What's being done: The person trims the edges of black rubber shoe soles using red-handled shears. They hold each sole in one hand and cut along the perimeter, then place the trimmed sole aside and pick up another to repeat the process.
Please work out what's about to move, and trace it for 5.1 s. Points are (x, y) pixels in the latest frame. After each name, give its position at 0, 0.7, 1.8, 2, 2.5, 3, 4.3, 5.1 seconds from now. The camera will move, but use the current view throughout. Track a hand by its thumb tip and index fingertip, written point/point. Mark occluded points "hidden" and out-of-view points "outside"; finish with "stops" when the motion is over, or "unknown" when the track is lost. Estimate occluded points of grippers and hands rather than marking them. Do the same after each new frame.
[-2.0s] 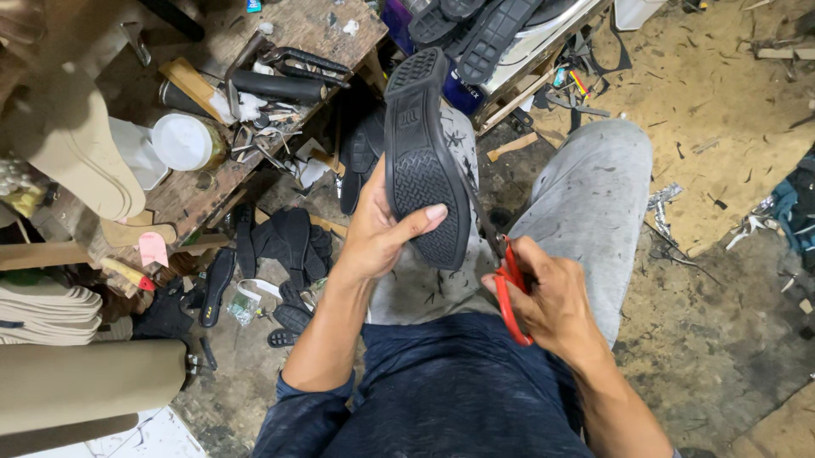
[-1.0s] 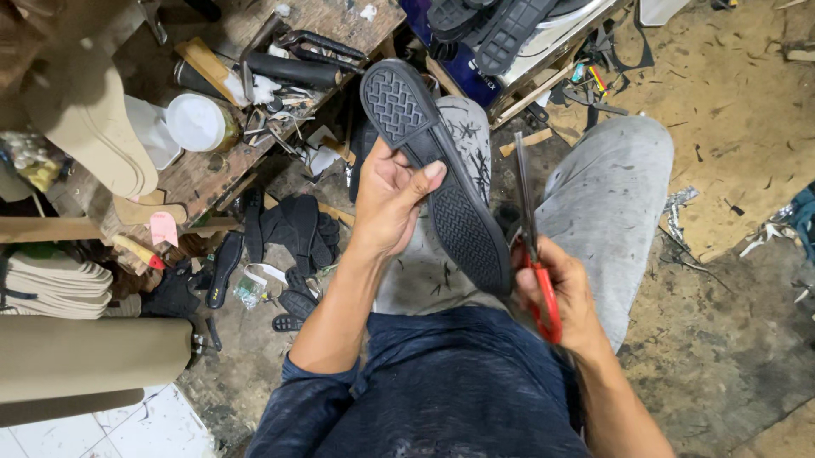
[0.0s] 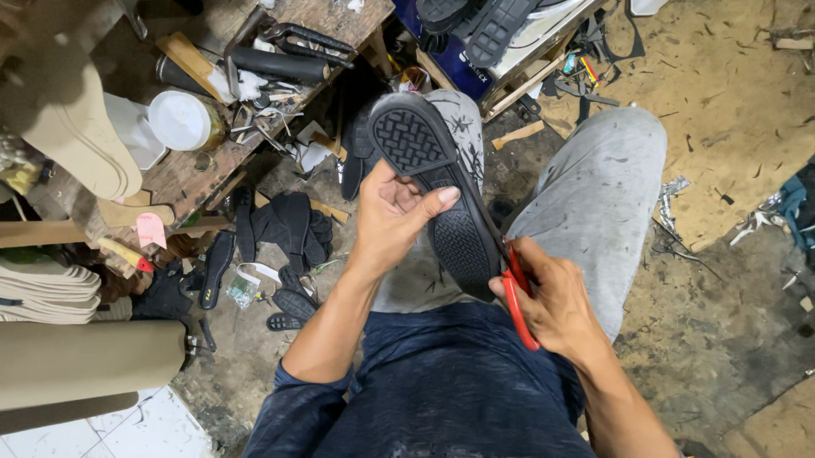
red-handled shears: (504, 254) (501, 235) (506, 231) (498, 219) (507, 221) (518, 224) (540, 219) (502, 217)
black rubber shoe sole: (441, 191) (454, 223) (441, 195) (451, 207) (430, 192) (407, 185) (403, 183) (433, 193)
left hand: (447, 193)/(436, 155) (456, 209)/(452, 174) (435, 186)/(425, 142) (446, 199)/(440, 156) (431, 200)/(430, 139) (403, 202)/(412, 141) (403, 202)/(404, 151) (433, 198)/(425, 150)
right hand: (496, 281)/(520, 273) (499, 265)/(520, 256) (488, 276)/(515, 245) (472, 266)/(515, 215) (476, 274)/(527, 228) (491, 280)/(540, 240) (508, 256)/(543, 221) (474, 275)/(530, 227)

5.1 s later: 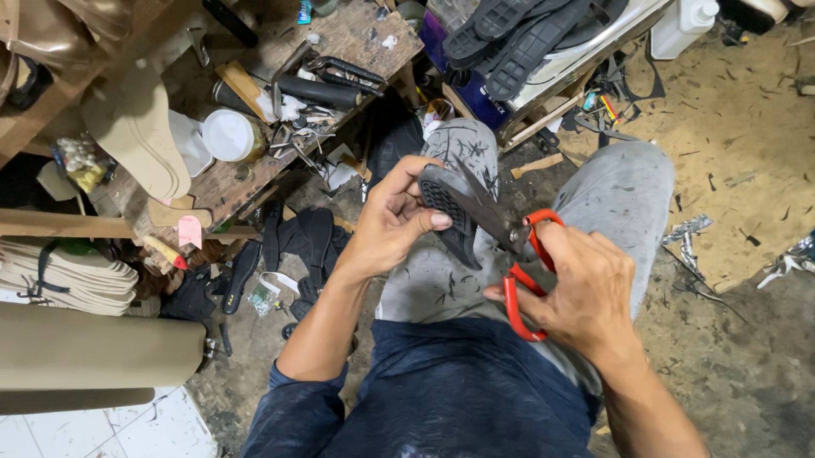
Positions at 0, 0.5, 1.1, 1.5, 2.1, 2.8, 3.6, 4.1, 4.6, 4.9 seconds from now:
red-handled shears: (513, 237) (536, 242) (605, 227) (595, 233) (583, 222) (576, 221) (581, 232) (606, 235) (600, 239) (600, 238)
black rubber shoe sole: (448, 210) (452, 199) (484, 166) (516, 205) (506, 209) (455, 225) (434, 242) (427, 252) (426, 264) (425, 265)
left hand: (448, 215)/(444, 171) (450, 211)/(458, 164) (480, 193)/(486, 116) (482, 170)/(525, 112) (475, 192)/(505, 123) (432, 179)/(495, 160) (428, 183)/(494, 189) (434, 187)/(493, 199) (448, 204)/(501, 221) (445, 210)/(497, 222)
right hand: (483, 291)/(540, 248) (506, 294)/(566, 262) (563, 275)/(611, 250) (569, 274)/(604, 252) (554, 262)/(610, 228) (561, 266)/(616, 236) (573, 280)/(632, 245) (600, 280)/(650, 233) (617, 279)/(658, 232) (622, 278)/(661, 234)

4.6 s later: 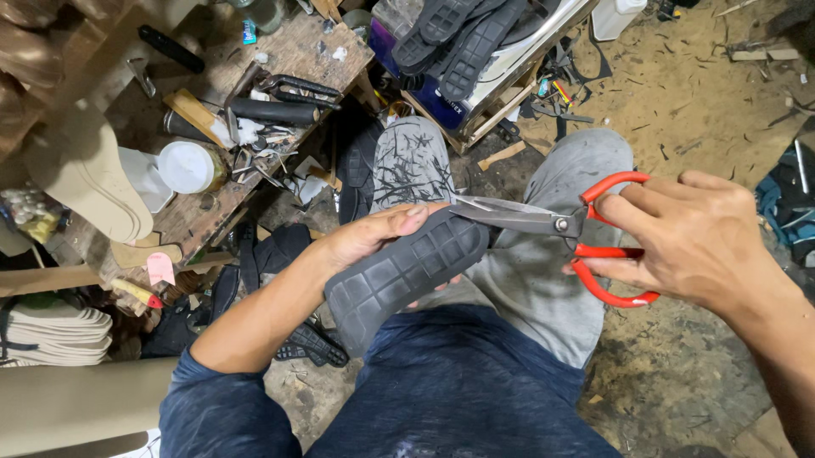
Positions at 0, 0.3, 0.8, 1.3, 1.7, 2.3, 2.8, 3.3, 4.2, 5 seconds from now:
red-handled shears: (564, 225) (564, 225) (563, 223) (555, 223) (565, 228) (561, 235) (527, 231) (530, 241) (566, 213) (533, 243)
black rubber shoe sole: (402, 272) (402, 273) (405, 273) (413, 258) (407, 271) (412, 282) (465, 195) (464, 203) (473, 178) (396, 136)
left hand: (415, 212)/(470, 220) (413, 219)/(466, 222) (415, 218)/(470, 215) (408, 211)/(466, 201) (412, 217)/(468, 218) (423, 233)/(479, 235) (459, 187)/(460, 149) (459, 188)/(457, 152) (442, 186)/(462, 165) (429, 182)/(398, 127)
right hand: (584, 261)/(615, 213) (588, 260)/(618, 214) (584, 262)/(612, 211) (573, 263)/(603, 217) (589, 265)/(612, 217) (593, 264)/(612, 218) (510, 266)/(534, 239) (505, 268)/(533, 251) (514, 249)/(525, 225) (527, 269)/(515, 264)

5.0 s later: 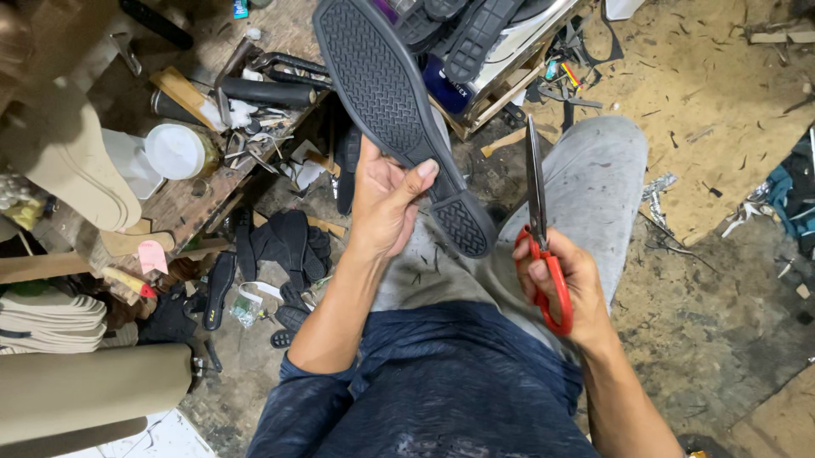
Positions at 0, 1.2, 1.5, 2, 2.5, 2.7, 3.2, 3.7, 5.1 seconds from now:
red-handled shears: (540, 235) (519, 221) (522, 224) (510, 217) (525, 216) (562, 202) (712, 177) (706, 201) (694, 193)
black rubber shoe sole: (397, 121) (451, 194) (446, 184) (401, 179) (438, 191) (464, 174) (424, 143) (365, 284) hidden
left hand: (432, 170)/(400, 111) (453, 184)/(444, 145) (439, 175)/(434, 136) (385, 121)/(405, 108) (423, 148)/(451, 129) (440, 177)/(447, 148) (422, 145)/(409, 108) (357, 253)/(366, 258) outside
right hand: (533, 263)/(520, 257) (500, 256)/(523, 219) (506, 247)/(523, 235) (506, 246)/(493, 239) (464, 284)/(487, 250) (497, 253)/(526, 225) (634, 181)/(662, 177) (654, 186)/(676, 186) (612, 190)/(640, 187)

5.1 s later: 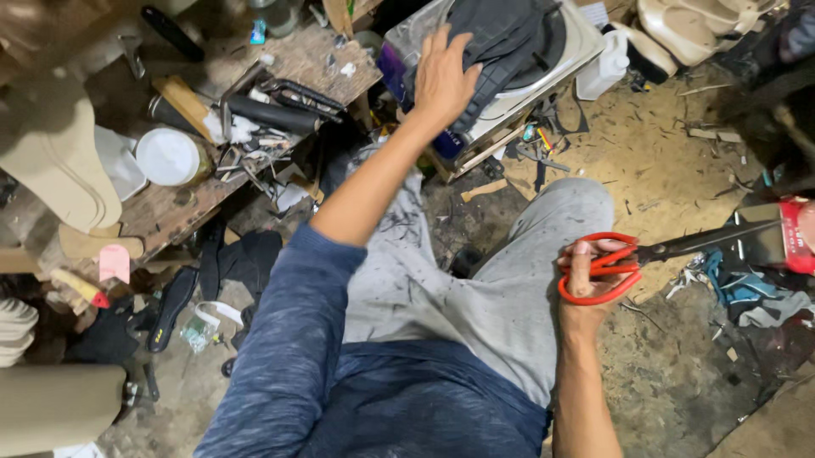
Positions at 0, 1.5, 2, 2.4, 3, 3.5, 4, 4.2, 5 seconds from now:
red-handled shears: (649, 254) (484, 288) (480, 281) (478, 286) (479, 285) (482, 290) (483, 283) (483, 282) (481, 274)
black rubber shoe sole: (481, 32) (380, 161) (378, 159) (379, 161) (379, 162) (392, 164) (410, 185) (412, 190) (428, 236)
left hand: (488, 57)/(478, 17) (382, 163)/(370, 129) (383, 164)/(365, 123) (383, 167)/(365, 128) (391, 176)/(374, 133) (401, 182)/(389, 142) (418, 205)/(413, 162) (419, 209)/(416, 167) (426, 228)/(417, 185)
right hand: (581, 244)/(604, 244) (468, 317)/(483, 306) (457, 323)/(491, 294) (457, 324)/(490, 305) (464, 322)/(494, 308) (467, 321)/(492, 310) (466, 319)/(494, 305) (470, 319)/(493, 303) (480, 306)/(490, 294)

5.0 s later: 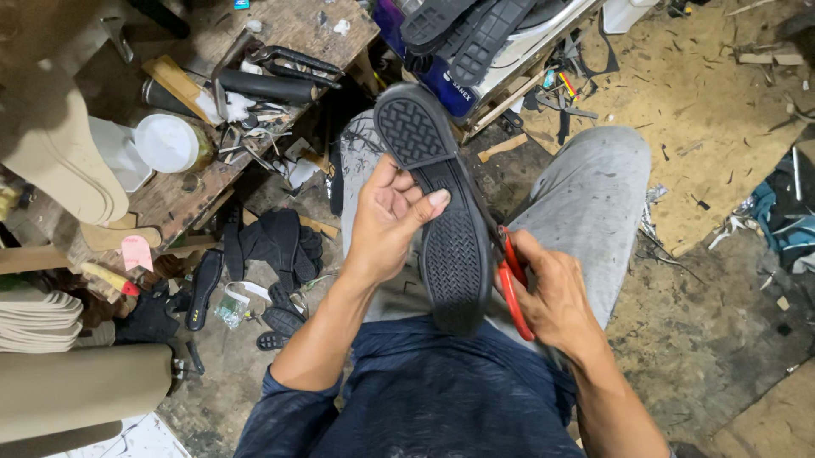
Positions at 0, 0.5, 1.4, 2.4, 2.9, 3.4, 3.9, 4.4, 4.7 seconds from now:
red-handled shears: (500, 239) (502, 231) (515, 247) (508, 237) (516, 232) (499, 226) (512, 239) (505, 237) (517, 237)
black rubber shoe sole: (441, 204) (454, 224) (459, 230) (442, 221) (435, 201) (440, 209) (405, 198) (404, 206) (402, 206)
left hand: (438, 195)/(424, 149) (450, 213)/(443, 162) (438, 195)/(433, 160) (430, 198)/(423, 154) (430, 203)/(427, 164) (436, 209)/(436, 164) (388, 209)/(417, 152) (384, 213)/(423, 162) (386, 214)/(415, 181)
right hand: (501, 273)/(512, 260) (503, 260)/(515, 243) (496, 291)/(488, 259) (494, 271)/(518, 243) (496, 265)/(526, 236) (475, 273)/(522, 223) (509, 291)/(542, 249) (506, 289)/(531, 242) (527, 283)/(547, 239)

